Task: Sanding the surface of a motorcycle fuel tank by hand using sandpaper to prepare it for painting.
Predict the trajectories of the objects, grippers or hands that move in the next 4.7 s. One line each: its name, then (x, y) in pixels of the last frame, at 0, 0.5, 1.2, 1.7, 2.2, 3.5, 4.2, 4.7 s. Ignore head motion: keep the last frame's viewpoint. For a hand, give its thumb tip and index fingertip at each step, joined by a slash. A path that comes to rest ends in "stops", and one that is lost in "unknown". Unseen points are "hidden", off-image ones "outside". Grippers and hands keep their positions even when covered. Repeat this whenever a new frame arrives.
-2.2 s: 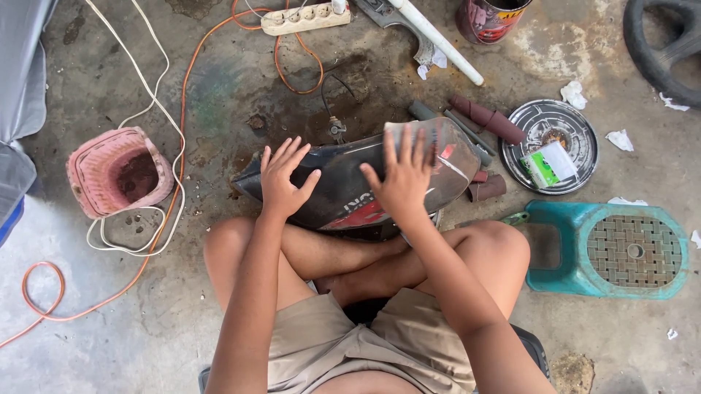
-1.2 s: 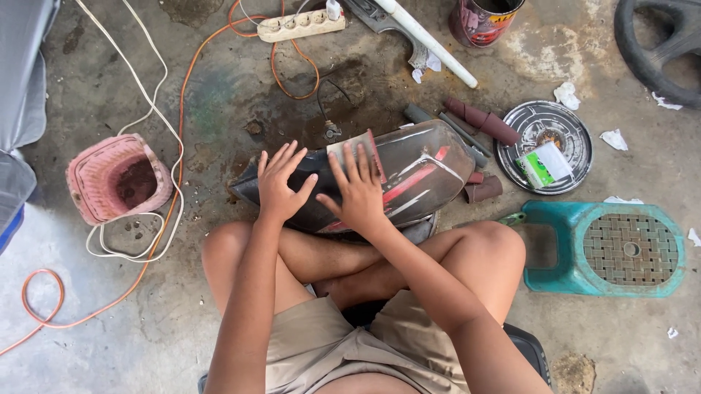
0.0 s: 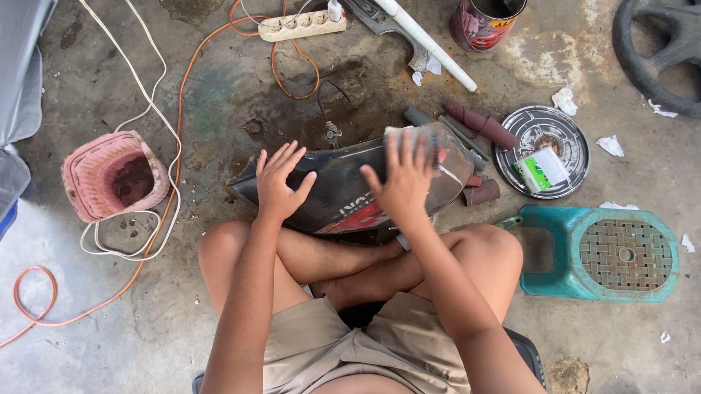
sandpaper sheet: (412, 148) (409, 145) (411, 147) (417, 150) (394, 152) (406, 148) (362, 162) (403, 149)
left hand: (315, 171)/(306, 147) (314, 171)/(305, 146) (313, 167)/(301, 142) (303, 157)/(296, 139) (299, 153)/(300, 148) (303, 153)/(304, 149) stops
right hand: (360, 170)/(387, 136) (365, 168)/(384, 137) (361, 174)/(388, 137) (363, 178)/(393, 139) (348, 181)/(376, 141) (356, 181)/(380, 138) (324, 212)/(338, 161) (350, 189)/(375, 143)

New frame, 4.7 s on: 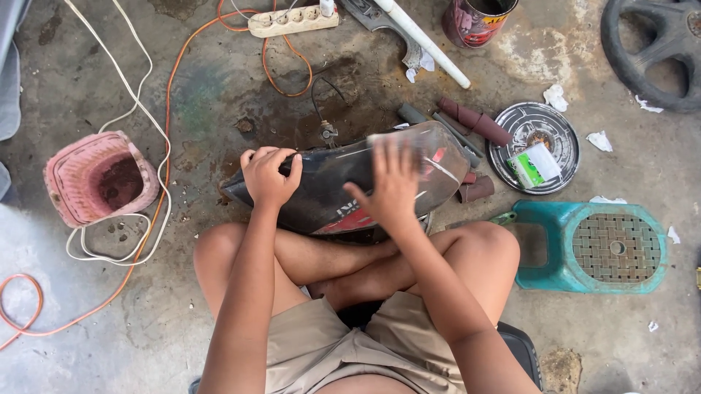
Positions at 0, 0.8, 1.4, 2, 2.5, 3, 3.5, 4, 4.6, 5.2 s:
sandpaper sheet: (395, 152) (350, 164) (349, 162) (346, 160) (329, 165) (353, 159) (418, 147) (435, 149) (433, 144) (421, 147)
right hand: (342, 191)/(368, 145) (320, 208)/(333, 159) (314, 203)/(334, 158) (313, 201)/(329, 157) (299, 208)/(313, 161) (315, 209)/(332, 159) (355, 178)/(388, 137) (372, 169)/(407, 134) (369, 166)/(405, 128) (361, 167)/(393, 134)

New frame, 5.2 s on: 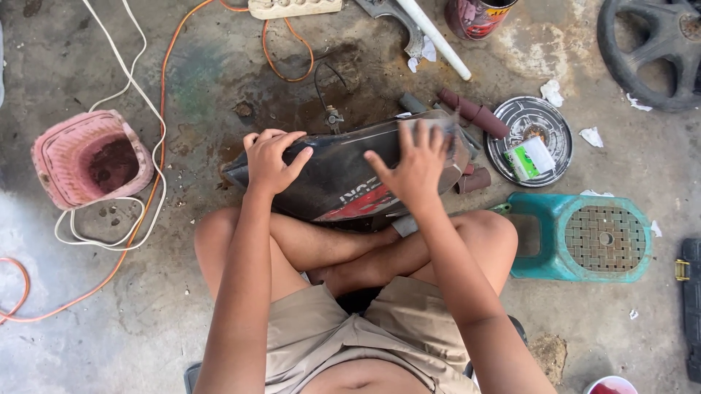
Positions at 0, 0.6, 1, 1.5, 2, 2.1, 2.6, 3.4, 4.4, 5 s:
sandpaper sheet: (427, 138) (394, 147) (452, 141) (429, 141) (426, 138) (436, 138) (424, 140) (423, 134) (432, 133) (450, 131)
right hand: (366, 156)/(399, 124) (342, 174)/(370, 138) (389, 145)/(426, 119) (376, 159)/(403, 126) (373, 155)/(396, 126) (373, 150)/(404, 123) (365, 155)/(395, 124) (368, 159)/(401, 122) (381, 152)/(410, 117) (398, 145)/(429, 112)

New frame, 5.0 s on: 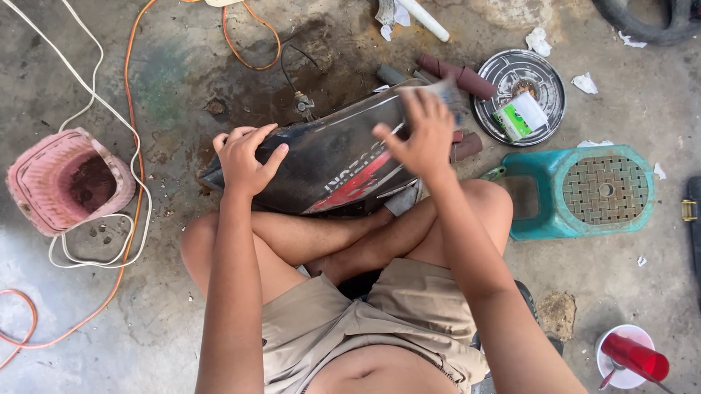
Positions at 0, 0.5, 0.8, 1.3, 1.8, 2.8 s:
sandpaper sheet: (429, 106) (422, 111) (423, 108) (415, 112) (419, 111) (435, 114)
right hand: (375, 128)/(404, 89) (369, 129)/(396, 91) (371, 128)/(398, 91) (360, 136)/(391, 95) (359, 141)/(393, 97) (365, 127)/(398, 92)

